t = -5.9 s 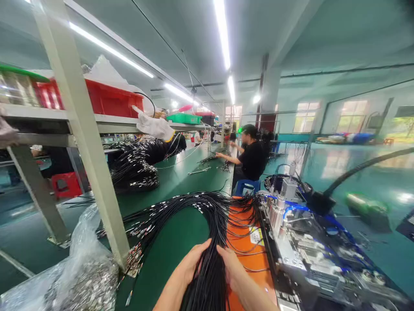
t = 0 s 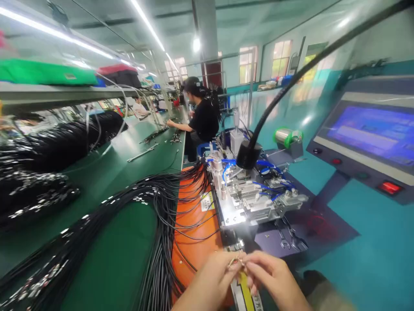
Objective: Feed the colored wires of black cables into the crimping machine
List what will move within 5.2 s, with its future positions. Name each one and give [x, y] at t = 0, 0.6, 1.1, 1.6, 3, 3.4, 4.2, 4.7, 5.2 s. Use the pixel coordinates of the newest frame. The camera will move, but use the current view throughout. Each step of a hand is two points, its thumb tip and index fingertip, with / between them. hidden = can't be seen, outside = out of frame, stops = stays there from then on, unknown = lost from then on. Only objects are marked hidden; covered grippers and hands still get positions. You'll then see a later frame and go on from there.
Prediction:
small bunch of black cables: [230, 263] [225, 257] [227, 258] [226, 261] [231, 268] [229, 265] [231, 263] [225, 254] [229, 260]
black cable with colored wires: [241, 261] [237, 248] [237, 250] [239, 252] [243, 261] [243, 258] [241, 251] [240, 242] [239, 242]
left hand: [240, 265]/[245, 279] [239, 250]/[244, 261] [238, 253]/[241, 265] [240, 252]/[246, 263] [244, 263]/[246, 272] [244, 260]/[247, 269] [242, 253]/[243, 266] [234, 247]/[240, 250] [226, 253]/[240, 247]
right hand: [242, 265]/[239, 271] [239, 245]/[241, 256] [241, 249]/[242, 262] [249, 251]/[248, 256] [248, 258]/[249, 264] [249, 256]/[253, 269] [246, 250]/[250, 265] [253, 240]/[250, 248] [251, 244]/[247, 248]

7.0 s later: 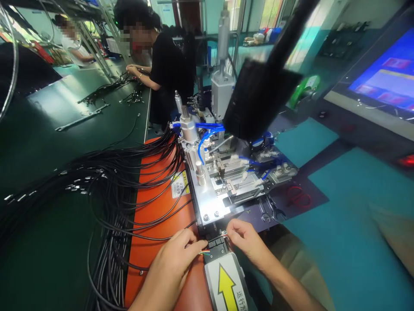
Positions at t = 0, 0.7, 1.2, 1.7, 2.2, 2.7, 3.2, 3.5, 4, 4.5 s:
small bunch of black cables: [197, 251] [193, 279] [214, 277] [209, 275] [205, 267] [202, 266] [201, 266] [204, 265] [207, 263] [196, 248]
black cable with colored wires: [215, 238] [185, 232] stops
black cable with colored wires: hidden hidden hidden hidden [222, 261] [220, 260] [219, 259] [220, 259] [219, 257] [219, 238]
left hand: [195, 247]/[209, 245] [194, 276]/[190, 295] [228, 276]/[236, 287] [226, 270]/[225, 299] [222, 262]/[209, 276] [221, 262]/[215, 272] [221, 254]/[224, 266] [220, 255]/[218, 274] [217, 256]/[220, 271] [211, 240]/[212, 251]
right hand: [225, 230]/[232, 239] [225, 272]/[221, 274] [232, 269]/[225, 277] [231, 259]/[226, 274] [229, 260]/[228, 270] [225, 262]/[223, 275] [224, 256]/[230, 273] [231, 254]/[229, 271] [226, 254]/[227, 273] [234, 232]/[230, 241]

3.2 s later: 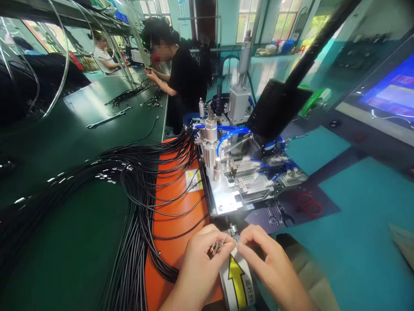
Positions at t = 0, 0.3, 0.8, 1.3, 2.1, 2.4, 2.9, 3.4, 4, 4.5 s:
small bunch of black cables: [215, 249] [218, 249] [220, 247] [210, 236] [218, 247] [218, 245] [218, 244] [218, 244] [207, 235] [208, 233]
black cable with colored wires: [232, 244] [232, 245] [232, 243] [229, 228] stops
left hand: [234, 240]/[235, 252] [232, 242]/[230, 258] [230, 241]/[231, 256] [223, 230]/[223, 240] [209, 238]/[233, 229] [214, 232]/[233, 227] [215, 234]/[235, 227] [217, 233]/[234, 229] [214, 235]/[211, 249] [211, 233]/[215, 240]
right hand: [236, 242]/[241, 258] [242, 241]/[240, 256] [238, 241]/[238, 258] [245, 225]/[240, 233] [241, 225]/[239, 233] [241, 223]/[241, 232] [239, 224]/[239, 234] [239, 226]/[241, 236] [238, 226]/[242, 234] [239, 227]/[242, 232]

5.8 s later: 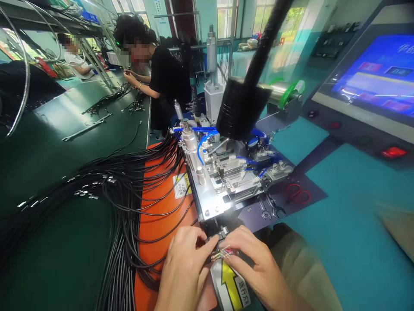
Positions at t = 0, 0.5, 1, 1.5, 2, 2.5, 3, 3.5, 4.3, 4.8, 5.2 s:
small bunch of black cables: [216, 256] [219, 270] [216, 258] [219, 258] [207, 259] [210, 260] [216, 261] [217, 259] [202, 245] [210, 243] [211, 249]
black cable with colored wires: hidden hidden hidden hidden [221, 249] [221, 248] [223, 249] [222, 247] [220, 236] stops
left hand: [202, 257]/[219, 240] [219, 274]/[229, 282] [222, 261]/[235, 255] [220, 258]/[233, 247] [221, 248]/[224, 259] [221, 251]/[223, 264] [218, 254]/[221, 265] [220, 255]/[224, 266] [211, 244]/[204, 252] [205, 243]/[219, 241] [199, 242]/[225, 232]
right hand: [227, 253]/[221, 256] [223, 264]/[221, 276] [228, 249]/[224, 250] [232, 247]/[228, 256] [230, 259]/[224, 267] [228, 243]/[228, 256] [228, 243]/[228, 258] [230, 244]/[225, 253] [236, 228]/[231, 235] stops

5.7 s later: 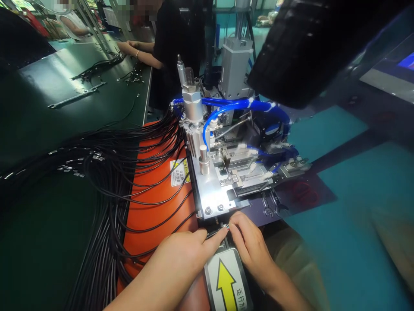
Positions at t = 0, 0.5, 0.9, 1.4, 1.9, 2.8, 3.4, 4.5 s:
small bunch of black cables: [207, 246] [207, 247] [206, 247] [200, 245] [200, 243] [209, 257] [206, 263] [209, 263]
black cable with colored wires: [216, 231] [216, 231] [215, 231] [215, 232] [215, 231] [178, 231] stops
left hand: [193, 241]/[223, 228] [194, 243]/[224, 228] [196, 238]/[223, 229] [195, 244]/[210, 239] [190, 244]/[205, 244] [195, 252]/[214, 239] [210, 263]/[219, 276] [215, 261]/[209, 278]
right hand: [234, 225]/[230, 234] [234, 225]/[231, 237] [232, 226]/[231, 235] [231, 225]/[235, 235] [228, 226]/[232, 236] [223, 253]/[216, 257] [226, 255]/[222, 258] [221, 255]/[222, 268]

